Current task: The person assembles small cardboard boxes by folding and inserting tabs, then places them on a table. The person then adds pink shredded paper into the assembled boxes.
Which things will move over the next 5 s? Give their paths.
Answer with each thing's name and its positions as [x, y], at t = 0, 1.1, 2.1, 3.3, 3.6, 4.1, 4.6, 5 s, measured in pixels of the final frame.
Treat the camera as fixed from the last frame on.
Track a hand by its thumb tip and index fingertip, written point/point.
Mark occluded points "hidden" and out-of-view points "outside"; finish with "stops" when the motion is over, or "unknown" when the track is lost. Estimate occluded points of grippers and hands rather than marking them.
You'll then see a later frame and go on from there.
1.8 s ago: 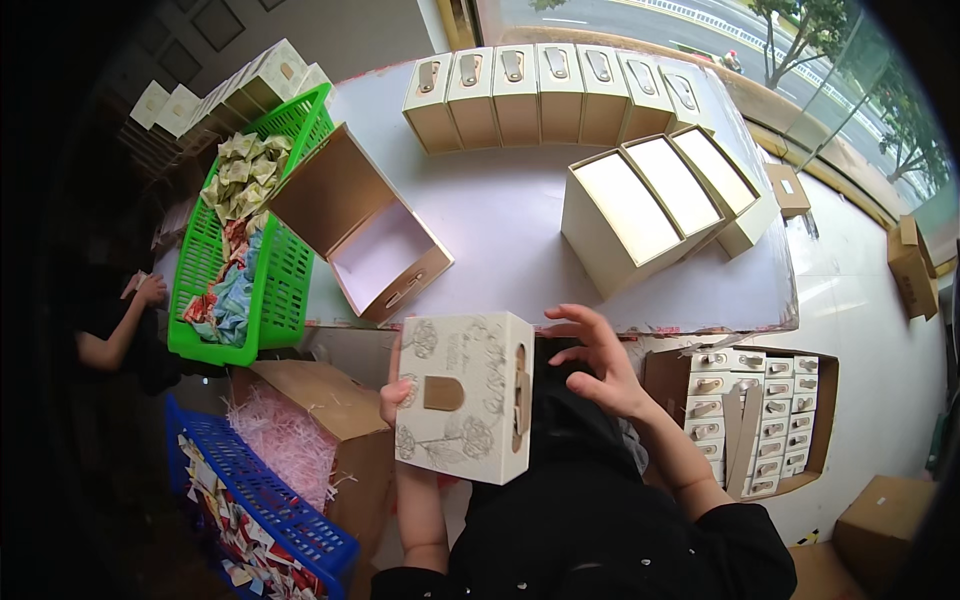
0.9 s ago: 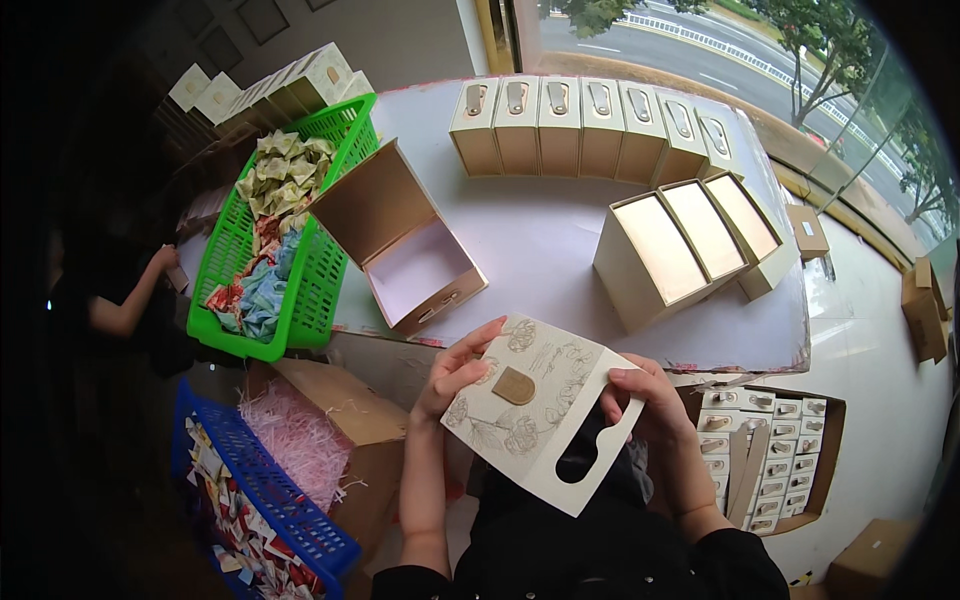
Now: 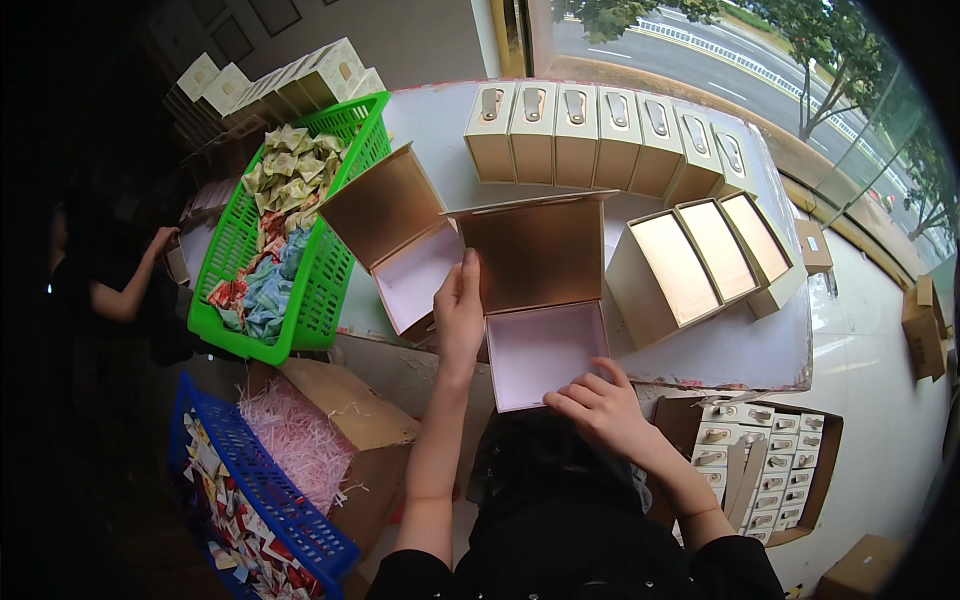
cream cardboard gift box: [540, 307] [493, 233] [518, 224] stops
cream cardboard gift box: [660, 276] [660, 276] [660, 276] [589, 387] [589, 348] [581, 368] [579, 390] [582, 386]
left hand: [467, 256]/[487, 264] [424, 266]/[372, 230] [437, 262]/[402, 204] [503, 356]/[561, 296] [547, 406]/[512, 298] [553, 434]/[510, 354] [545, 440]/[473, 359] [532, 415]/[497, 330]
right hand: [568, 407]/[551, 394] [533, 308]/[514, 291] [535, 321]/[520, 290] [630, 438]/[648, 441] [629, 420]/[653, 384] [660, 400]/[635, 399] [660, 428]/[645, 420] [616, 413]/[671, 396]

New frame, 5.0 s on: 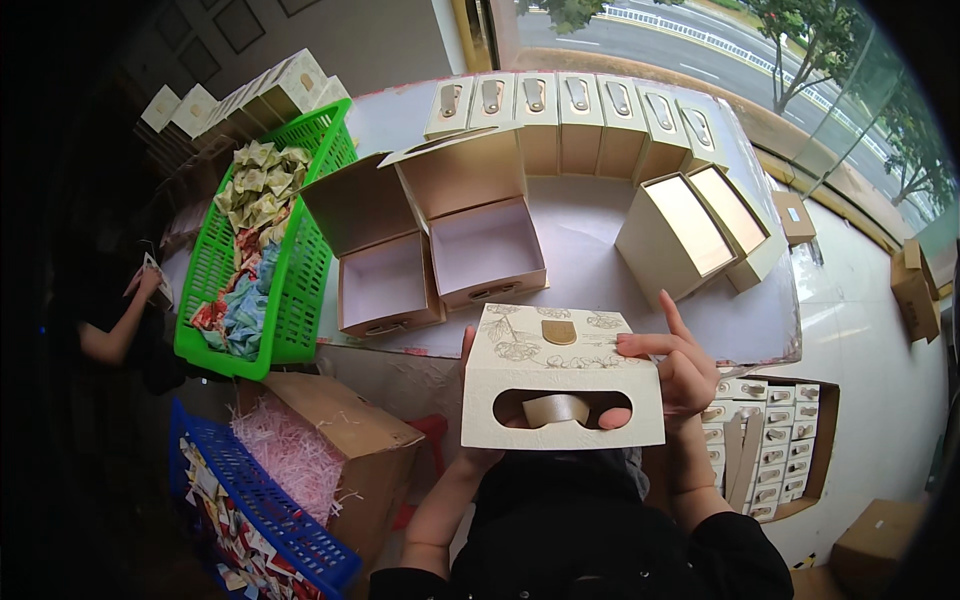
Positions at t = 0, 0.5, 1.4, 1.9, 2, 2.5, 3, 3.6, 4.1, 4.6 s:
cream cardboard gift box: [475, 222] [475, 222] [475, 222] [475, 222] [475, 222] [475, 222] [471, 201] stops
cream cardboard gift box: [558, 375] [563, 358] [593, 325] [590, 301] [594, 291] [608, 212] [615, 220] [579, 199] stops
cream cardboard gift box: [674, 238] [674, 238] [674, 238] [674, 238] [716, 253] [758, 301] [744, 297] [727, 290] [648, 356] [626, 362]
left hand: [509, 408]/[471, 325] [484, 483]/[482, 361] [571, 423]/[571, 392] [589, 393]/[581, 385] [593, 382]/[587, 375] [613, 290]/[603, 266] [477, 278]/[479, 245] [580, 278]/[586, 250] [574, 439]/[566, 288] [586, 475]/[572, 306]
right hand: [594, 400]/[651, 379] [675, 295]/[680, 297] [658, 273]/[666, 261] [696, 285]/[709, 256] [705, 301]/[724, 279] [734, 349]/[757, 345] [719, 344]/[736, 336] [693, 348]/[712, 347] [631, 434]/[615, 458] [691, 388]/[670, 307]

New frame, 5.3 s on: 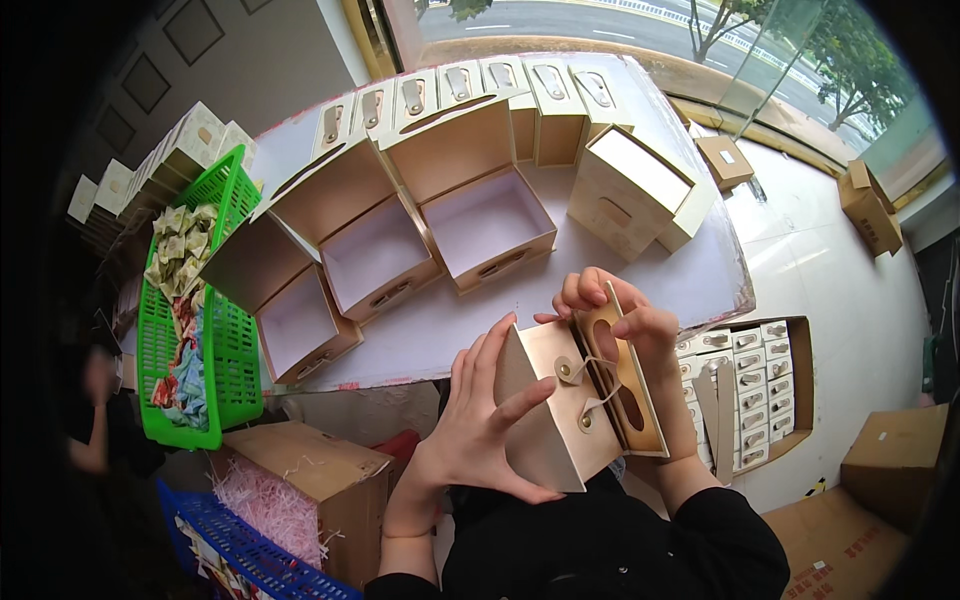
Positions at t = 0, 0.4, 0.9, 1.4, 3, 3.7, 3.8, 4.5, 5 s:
cream cardboard gift box: [578, 393] [590, 415] [567, 415] [565, 413] [596, 330] [566, 330] [578, 314] [613, 214] [620, 216]
cream cardboard gift box: [629, 192] [629, 192] [629, 192] [629, 192] [629, 192] [651, 192] [692, 218] [759, 280] [705, 350]
left hand: [557, 489]/[565, 375] [556, 502]/[579, 406] [540, 496]/[560, 410] [541, 490]/[562, 409] [487, 480]/[451, 418] [504, 309]/[515, 294] [521, 292]/[529, 279] [569, 183]/[549, 169] [603, 311]/[552, 255]
right hand: [615, 331]/[606, 298] [629, 323]/[624, 327] [595, 404]/[616, 389] [594, 419]/[604, 398] [656, 305]/[639, 288] [646, 242]/[692, 198] [689, 258]/[731, 226] [753, 324]/[792, 309] [686, 378]/[701, 359]

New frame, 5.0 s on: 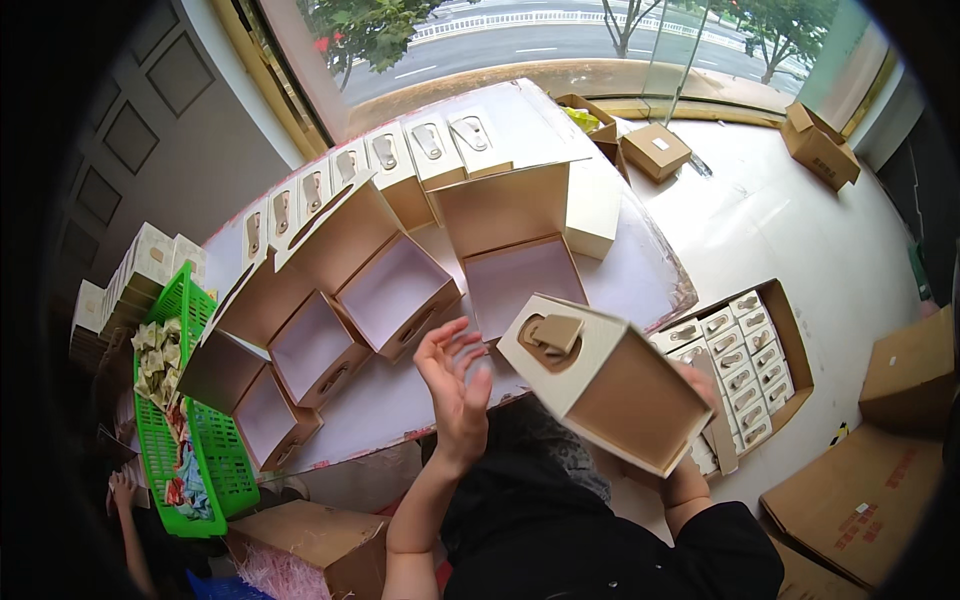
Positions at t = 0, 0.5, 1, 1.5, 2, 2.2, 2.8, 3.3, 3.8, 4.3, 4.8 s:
cream cardboard gift box: [605, 382] [491, 431] [478, 471] [472, 456] [433, 480] [433, 469] [414, 459] [431, 442] [494, 394] [714, 193] [539, 97]
left hand: [497, 367]/[445, 323] [498, 542]/[421, 394] [491, 548]/[463, 437] [485, 538]/[464, 452] [362, 524]/[405, 461] [347, 523]/[387, 447] [280, 460]/[334, 425] [274, 421]/[332, 410] [353, 361]/[401, 357] [482, 362]/[474, 344] [527, 367]/[523, 347]
right hand: [620, 399]/[630, 378] [526, 500]/[525, 470] [481, 438]/[479, 383] [491, 374]/[476, 360] [501, 437]/[496, 347] [491, 468]/[476, 382] [516, 483]/[509, 462] [526, 470]/[494, 404] [571, 430]/[575, 403] [772, 211]/[749, 204] [567, 84]/[565, 98]

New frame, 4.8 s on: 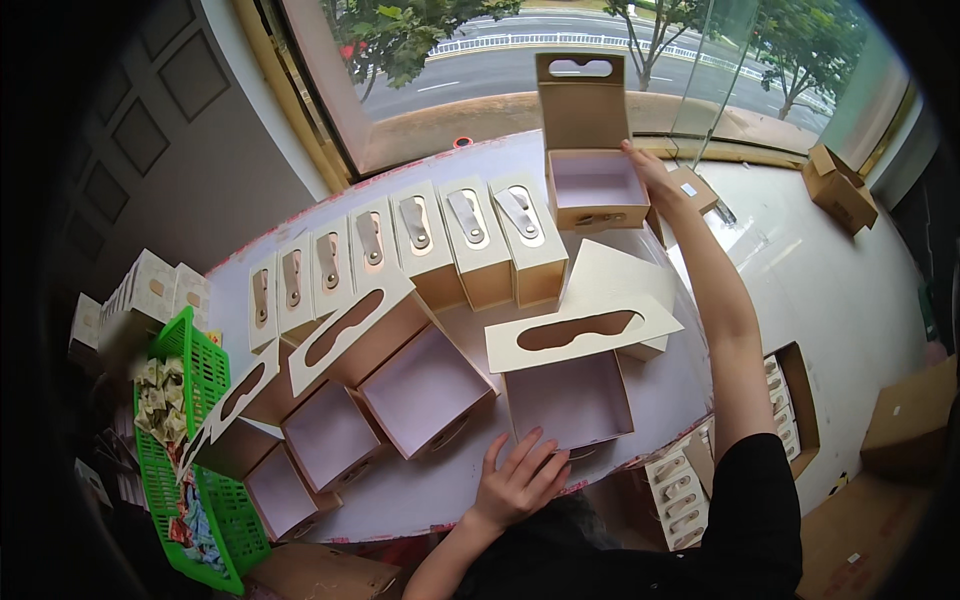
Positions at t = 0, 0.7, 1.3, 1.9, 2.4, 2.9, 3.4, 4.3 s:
cream cardboard gift box: [566, 378] [561, 376] [556, 363] [548, 392] stops
cream cardboard gift box: [591, 154] [559, 171] stops
cream cardboard gift box: [622, 292] [622, 292] [622, 292] [647, 451] [519, 515] [501, 541] [513, 557] [583, 536]
left hand: [561, 468]/[561, 453] [556, 462]/[556, 449] [567, 440]/[561, 431] [610, 537]/[586, 457] [517, 550]/[507, 494] [456, 552]/[475, 483] [557, 591]/[423, 527] [492, 579]/[457, 521]
right hand: [622, 142]/[616, 155] [639, 234]/[649, 207] [645, 370]/[677, 294] [635, 501]/[709, 493] [584, 594]/[598, 555] [576, 540]/[575, 493] [603, 540]/[600, 528] [785, 477]/[728, 432]

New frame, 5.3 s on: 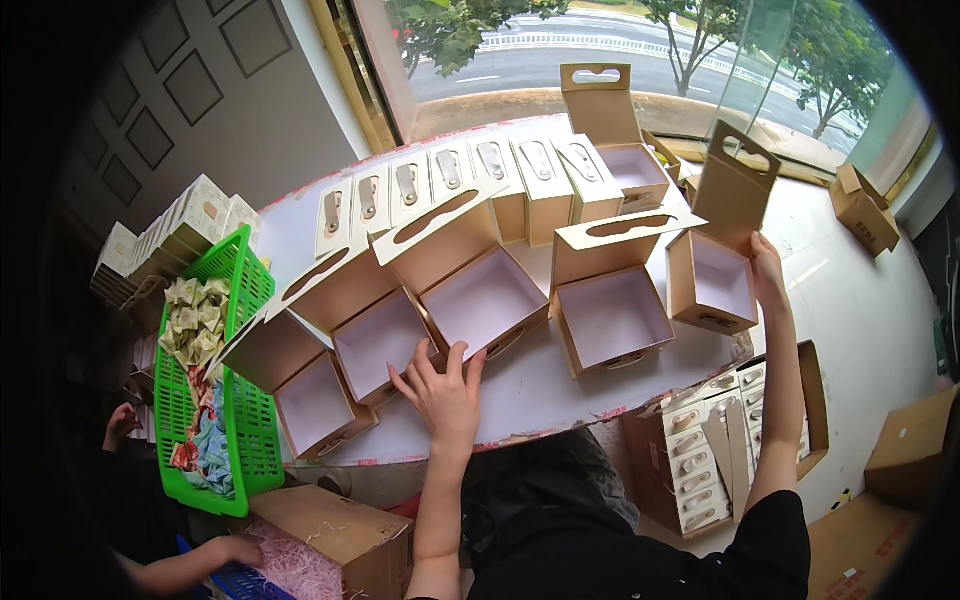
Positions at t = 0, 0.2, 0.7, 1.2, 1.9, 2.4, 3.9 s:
cream cardboard gift box: [468, 279] [471, 292] [474, 307] stops
cream cardboard gift box: [720, 247] [695, 252] [685, 251] stops
cream cardboard gift box: [590, 178] [590, 178] [590, 178] [587, 184] [605, 98] [538, 413] [559, 441]
left hand: [480, 357]/[463, 348] [477, 373]/[461, 371] [476, 392]/[461, 383] [479, 393]/[460, 380] [482, 395]/[464, 378] [505, 517]/[493, 419] [474, 473]/[411, 409]
right hand: [754, 231]/[737, 229] [718, 224]/[705, 226] [739, 221]/[751, 201] [577, 216]/[592, 159] [690, 135]/[691, 93] [649, 465]/[632, 398] [647, 402]/[642, 430]

